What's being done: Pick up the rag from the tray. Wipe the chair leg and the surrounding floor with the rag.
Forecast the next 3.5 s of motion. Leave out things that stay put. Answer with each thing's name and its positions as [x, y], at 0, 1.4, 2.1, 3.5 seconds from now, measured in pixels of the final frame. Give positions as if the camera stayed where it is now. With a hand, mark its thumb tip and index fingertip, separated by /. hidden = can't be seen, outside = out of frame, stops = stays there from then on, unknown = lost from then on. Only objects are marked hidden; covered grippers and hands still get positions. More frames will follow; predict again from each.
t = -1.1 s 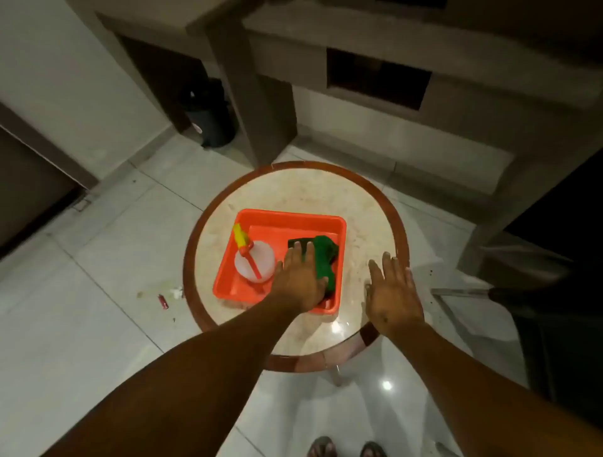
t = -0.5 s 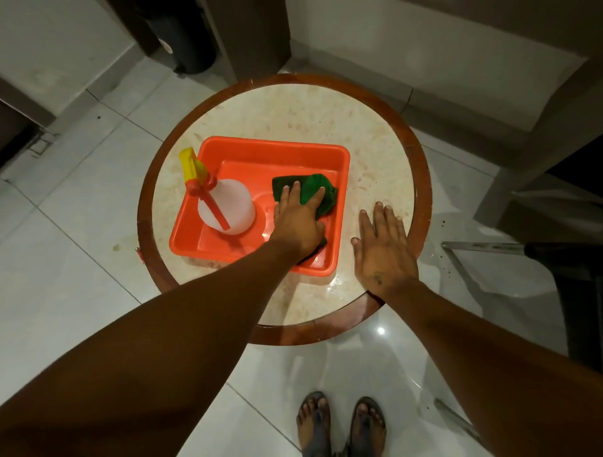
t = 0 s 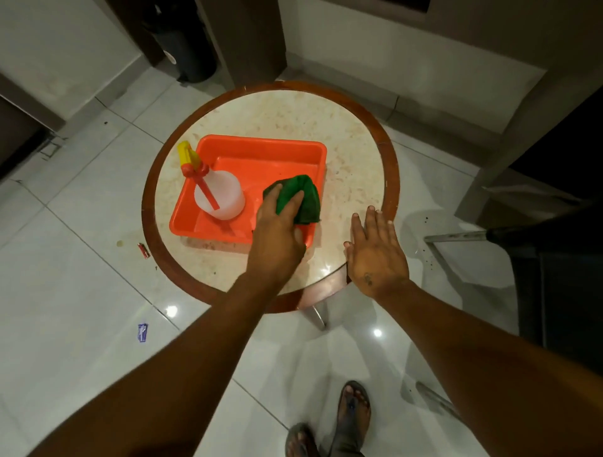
green rag: [297, 197] [441, 404] [434, 397] [449, 408]
left hand: [292, 230]/[296, 193] [433, 379]/[448, 391] [455, 393]/[441, 395] [458, 400]/[457, 404]
right hand: [348, 240]/[358, 213] [537, 409]/[540, 372] [535, 411]/[535, 372] [536, 412]/[533, 370]

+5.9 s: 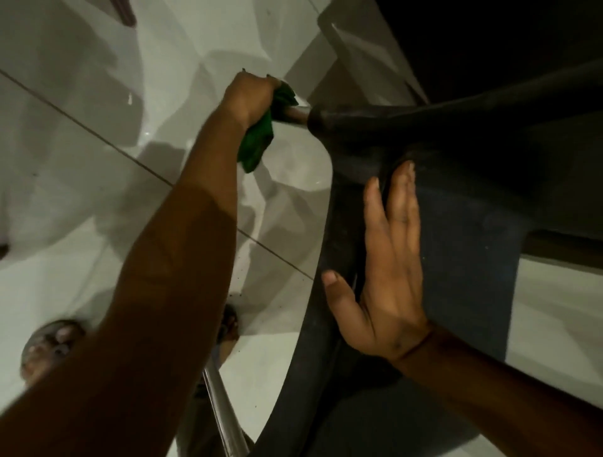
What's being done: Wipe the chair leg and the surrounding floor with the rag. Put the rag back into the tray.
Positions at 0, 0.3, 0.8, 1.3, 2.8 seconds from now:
green rag: [264, 124] [281, 124] [297, 139] [266, 130] hidden
left hand: [279, 74]/[280, 91] [287, 76]/[294, 94] [309, 87]/[305, 115] [262, 100]/[275, 105] unknown
right hand: [328, 257]/[378, 180] [328, 255]/[384, 182] [328, 254]/[383, 180] [305, 256]/[357, 185] unknown

